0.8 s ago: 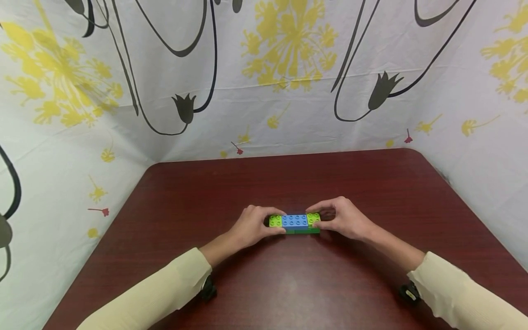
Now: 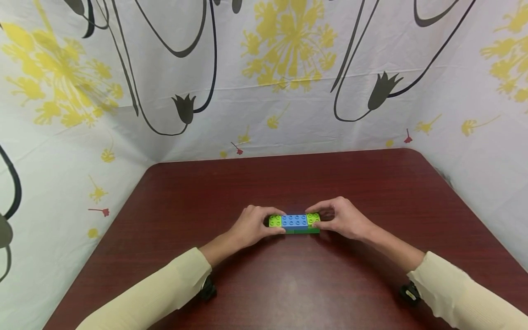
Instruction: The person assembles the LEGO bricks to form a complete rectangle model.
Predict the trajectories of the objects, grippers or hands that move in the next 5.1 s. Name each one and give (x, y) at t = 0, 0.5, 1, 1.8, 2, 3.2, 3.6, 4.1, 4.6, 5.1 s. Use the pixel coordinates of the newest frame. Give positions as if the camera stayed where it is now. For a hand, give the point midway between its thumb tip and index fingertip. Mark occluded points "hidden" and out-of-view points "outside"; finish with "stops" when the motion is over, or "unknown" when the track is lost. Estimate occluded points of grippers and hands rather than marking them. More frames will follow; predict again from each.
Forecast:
left hand: (291, 223) (291, 224) (291, 223) (291, 223) (291, 223) (290, 220) (283, 221) (284, 221) (281, 220) (278, 219)

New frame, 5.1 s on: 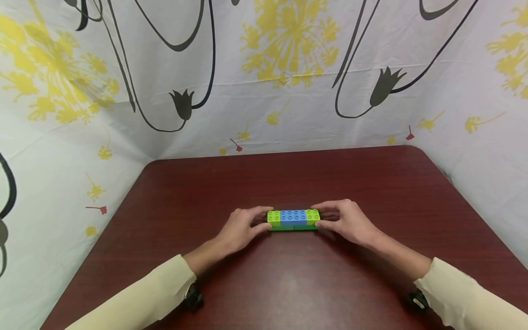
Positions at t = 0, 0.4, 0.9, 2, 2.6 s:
green and blue LEGO brick assembly: (293, 220) (292, 214) (290, 209) (288, 204) (289, 203)
left hand: (278, 218) (275, 212) (273, 205) (272, 201) (272, 200)
right hand: (319, 218) (319, 209) (317, 205) (314, 200) (314, 199)

